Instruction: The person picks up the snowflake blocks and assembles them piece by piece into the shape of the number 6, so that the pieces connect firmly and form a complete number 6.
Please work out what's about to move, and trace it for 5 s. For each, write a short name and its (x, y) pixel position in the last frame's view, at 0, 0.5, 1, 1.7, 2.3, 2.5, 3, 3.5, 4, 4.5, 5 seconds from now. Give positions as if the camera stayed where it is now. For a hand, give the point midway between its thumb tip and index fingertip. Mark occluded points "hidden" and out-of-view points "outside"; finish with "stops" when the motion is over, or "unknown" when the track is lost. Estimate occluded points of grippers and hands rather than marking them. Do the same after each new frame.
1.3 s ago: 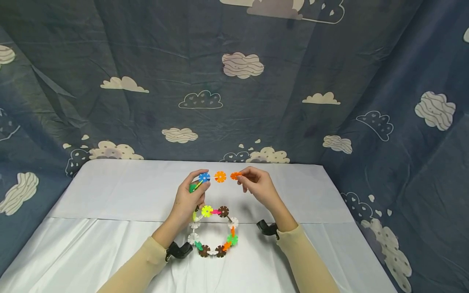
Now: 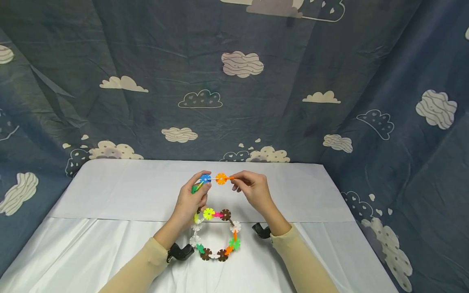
multicolored snowflake block number 6 assembly: (213, 214) (214, 217) (213, 214) (211, 211) (211, 210) (212, 210) (215, 207) (218, 198) (218, 185) stops
orange snowflake block: (230, 178) (230, 179) (230, 178) (227, 175) (226, 173) (228, 177) (231, 177) (235, 171) (233, 162) (228, 166) (229, 168)
left hand: (218, 177) (219, 179) (217, 176) (214, 174) (214, 173) (214, 174) (212, 181) (214, 171) (216, 166) (214, 169) (214, 172)
right hand: (237, 180) (237, 180) (236, 180) (248, 184) (231, 219) (232, 218) (235, 215) (239, 205) (237, 190) stops

